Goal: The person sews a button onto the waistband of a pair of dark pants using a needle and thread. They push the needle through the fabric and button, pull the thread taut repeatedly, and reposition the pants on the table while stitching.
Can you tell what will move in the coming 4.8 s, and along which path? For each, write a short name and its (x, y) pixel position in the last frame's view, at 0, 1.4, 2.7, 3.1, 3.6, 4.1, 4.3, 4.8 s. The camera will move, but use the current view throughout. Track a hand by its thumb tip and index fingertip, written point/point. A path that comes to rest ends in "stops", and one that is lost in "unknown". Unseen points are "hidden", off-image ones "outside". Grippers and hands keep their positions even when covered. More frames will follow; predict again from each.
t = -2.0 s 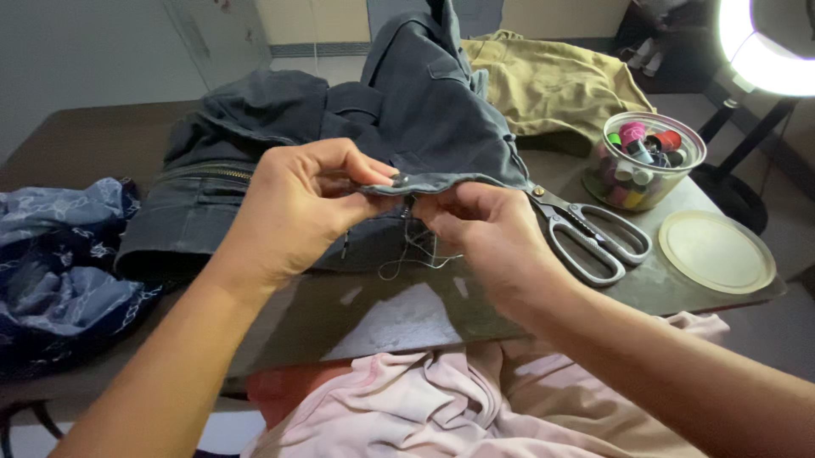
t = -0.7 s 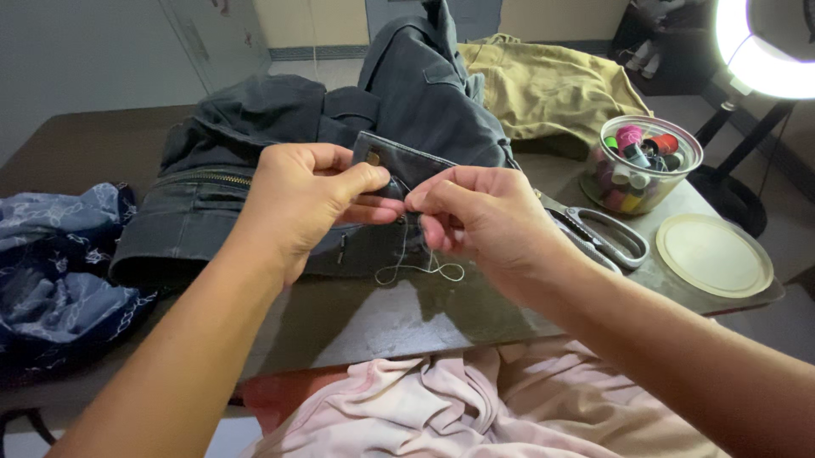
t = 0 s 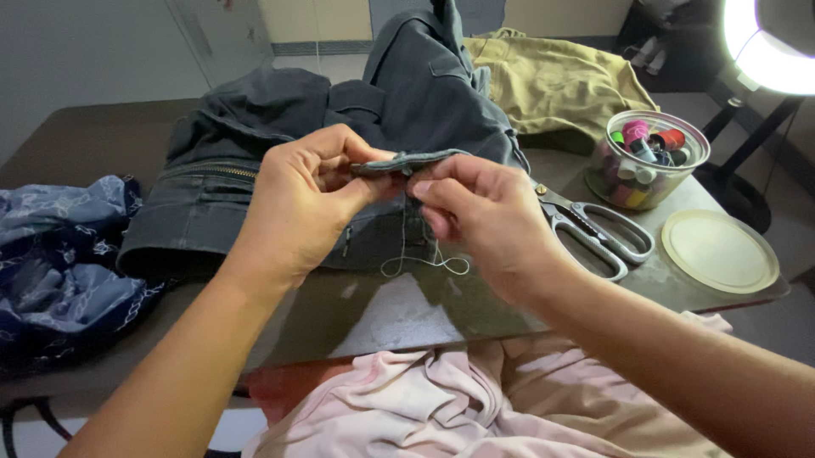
dark gray pants with button: (376, 137) (380, 136) (371, 124) (358, 144) (354, 141) (357, 138) (356, 140) (353, 144)
sewing needle with white thread: (407, 182) (410, 184) (419, 150) (473, 72) (479, 124) (414, 185) (439, 183) (459, 173)
left hand: (389, 177)/(388, 169) (389, 183)/(395, 164) (382, 180)/(399, 162) (364, 210)/(381, 190) (381, 165)/(381, 200) (390, 196)/(386, 190) (373, 204)/(368, 198) (368, 218)/(368, 204)
right hand: (424, 190)/(417, 200) (425, 200)/(411, 193) (421, 133)/(423, 137) (496, 37)/(491, 57) (471, 100)/(470, 103) (419, 194)/(424, 195) (470, 176)/(452, 190) (490, 149)/(462, 150)

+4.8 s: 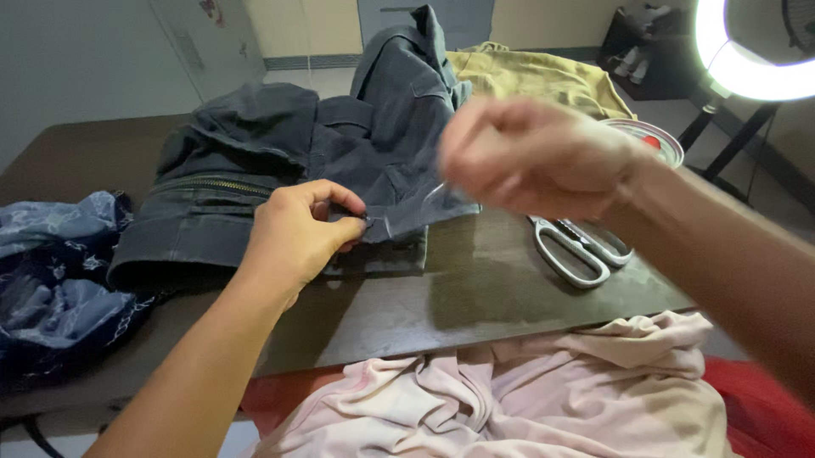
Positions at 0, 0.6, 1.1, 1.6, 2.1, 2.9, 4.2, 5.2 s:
dark gray pants with button: (344, 155) (360, 174) (356, 172) (351, 166) (349, 164) (347, 170) (365, 187) (365, 187)
sewing needle with white thread: (446, 182) (395, 118) (387, 113) (425, 112) (505, 40) (387, 121) (401, 121) (395, 149)
left hand: (360, 229)/(360, 214) (353, 165)/(355, 152) (354, 104)/(366, 105) (350, 111)/(351, 112) (355, 110)/(355, 110) (369, 122)/(368, 120) (372, 134)/(374, 138) (386, 149)/(385, 156)
right hand: (475, 158)/(448, 159) (423, 104)/(388, 104) (413, 105)/(396, 73) (443, 104)/(427, 82) (514, 35)/(508, 27) (401, 124)/(401, 123) (425, 111)/(422, 98) (400, 154)/(398, 159)

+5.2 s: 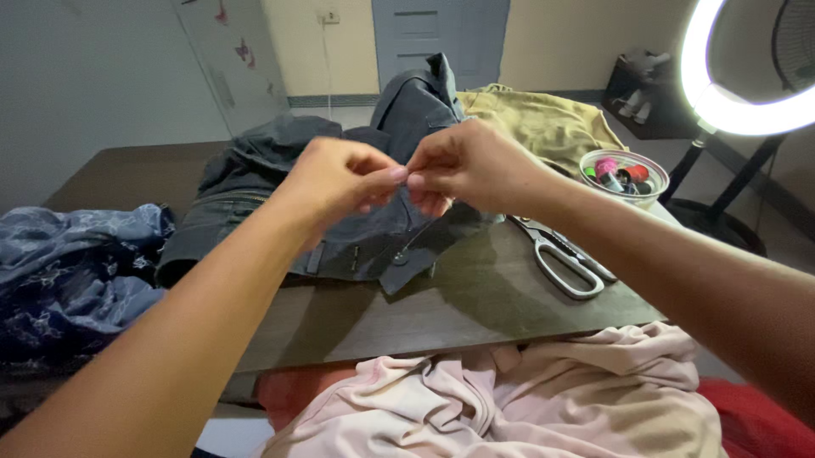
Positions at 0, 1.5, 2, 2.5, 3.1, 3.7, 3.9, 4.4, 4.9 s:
dark gray pants with button: (376, 214) (366, 175) (367, 174) (365, 177) (370, 178) (364, 167) (365, 165) (363, 163) (358, 166)
sewing needle with white thread: (407, 177) (411, 215) (391, 209) (387, 214) (392, 213) (390, 213) (389, 211) (385, 202) (401, 268)
left hand: (399, 176)/(398, 183) (386, 223)/(385, 214) (379, 228)/(371, 218) (375, 213)/(368, 206) (358, 193)/(367, 185) (382, 206)/(381, 201) (384, 202)/(386, 198) (386, 196)/(385, 196) (375, 205)/(371, 198)
right hand: (412, 181)/(410, 186) (426, 208)/(424, 207) (420, 220)/(401, 213) (400, 216)/(392, 212) (399, 214)/(398, 209) (411, 191)/(407, 184) (398, 218)/(388, 204) (396, 201)/(397, 188) (378, 187)/(380, 184)

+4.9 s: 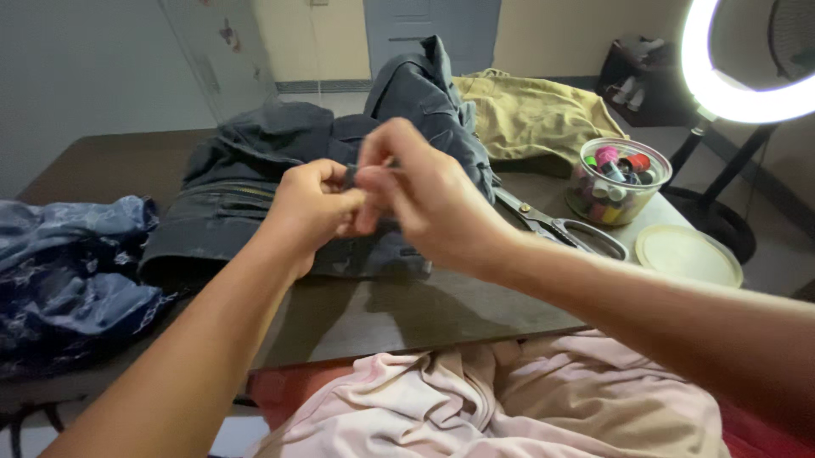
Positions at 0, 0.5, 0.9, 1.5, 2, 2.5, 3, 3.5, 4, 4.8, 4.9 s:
dark gray pants with button: (350, 155) (364, 162) (361, 154) (356, 149) (362, 154) (359, 156) (369, 157) (378, 165) (379, 162) (371, 157) (370, 158)
sewing needle with white thread: (395, 259) (409, 316) (379, 225) (388, 216) (396, 209) (411, 152) (394, 160) (395, 167) (398, 159) (392, 145) (391, 140)
left hand: (368, 195)/(364, 187) (343, 152)/(342, 148) (349, 147)/(346, 142) (356, 160)/(348, 152) (354, 157)/(349, 154) (358, 168)/(347, 161) (360, 162)/(356, 159) (367, 155)/(361, 153) (366, 149)/(363, 154) (359, 136)/(348, 138) (358, 136)/(347, 136)
right hand: (371, 177)/(373, 173) (438, 329)/(440, 325) (371, 217)/(383, 217) (364, 196)/(367, 181) (398, 188)/(398, 194) (401, 169)/(408, 160) (406, 165)/(399, 167) (420, 175)/(413, 180) (417, 165)/(414, 166) (415, 154)/(414, 149) (408, 149)/(405, 148)

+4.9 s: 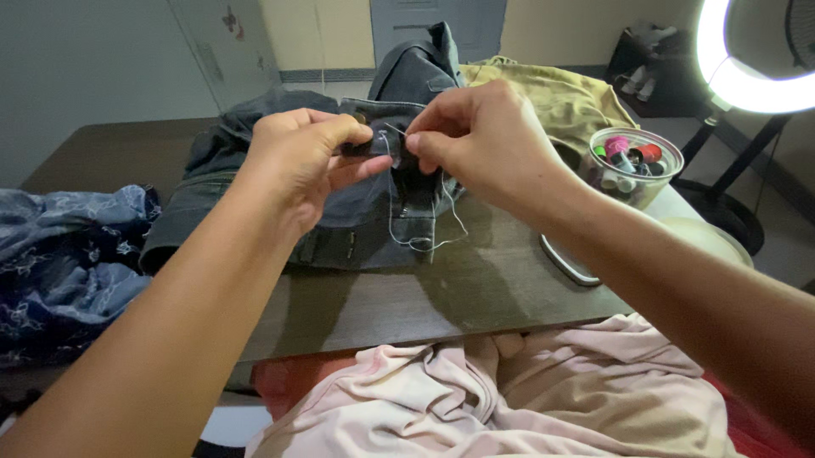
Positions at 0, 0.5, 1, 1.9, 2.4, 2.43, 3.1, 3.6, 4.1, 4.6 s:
dark gray pants with button: (374, 148) (377, 145) (375, 145) (374, 146) (376, 150) (376, 150) (377, 150) (377, 151) (386, 166) (376, 171)
sewing needle with white thread: (396, 130) (397, 139) (396, 139) (397, 143) (400, 155) (399, 154) (408, 133) (402, 143) stops
left hand: (363, 125)/(351, 126) (368, 122)/(357, 127) (372, 122)/(353, 121) (379, 121)/(378, 132) (379, 126)/(378, 138) (380, 125)/(379, 136) (378, 128)/(376, 133) (378, 130)/(375, 138) (383, 148)/(382, 135) (386, 153)/(391, 128)
right hand: (413, 139)/(410, 138) (413, 149)/(411, 155) (410, 149)/(411, 160) (405, 156)/(405, 161) (411, 158)/(404, 164) (412, 158)/(406, 165) (423, 148)/(424, 146) (420, 154)/(417, 154) (415, 159)/(414, 160) (414, 157)/(412, 165)

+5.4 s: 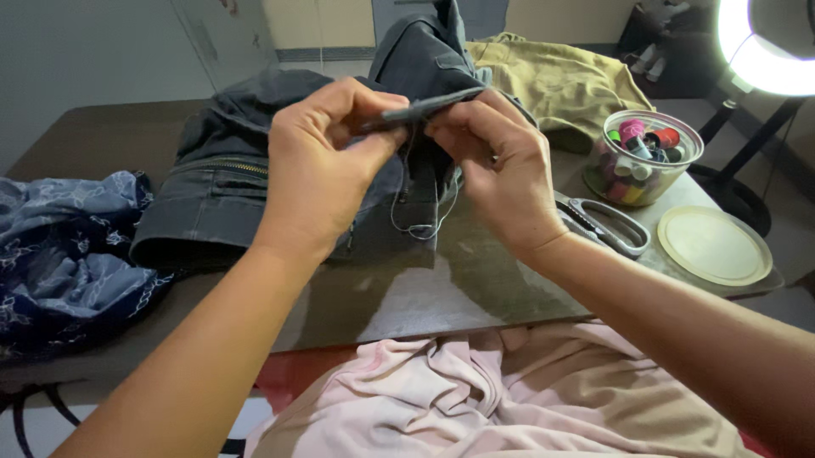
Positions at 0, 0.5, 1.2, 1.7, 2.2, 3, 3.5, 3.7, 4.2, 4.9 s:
dark gray pants with button: (388, 165) (394, 165) (409, 161) (414, 159) (429, 157) (435, 154) (433, 155) (407, 157) (383, 170) (384, 172)
sewing needle with white thread: (424, 122) (429, 121) (427, 119) (434, 108) hidden hidden hidden (435, 118) (415, 120) (423, 121)
left hand: (404, 129)/(401, 117) (402, 130)/(404, 119) (409, 110)/(408, 91) (421, 106)/(415, 96) (427, 106)/(425, 89) (434, 100)/(429, 75) (435, 108)/(431, 87) (407, 96)/(395, 71) (397, 105)/(399, 110) (395, 109)/(402, 117)
right hand: (444, 134)/(438, 123) (452, 135)/(446, 123) (439, 126)/(430, 129) (452, 117)/(447, 110) (461, 108)/(454, 98) (459, 109)/(452, 110) (461, 103)/(461, 97) (447, 126)/(448, 119) (429, 134)/(427, 143) (441, 133)/(441, 144)

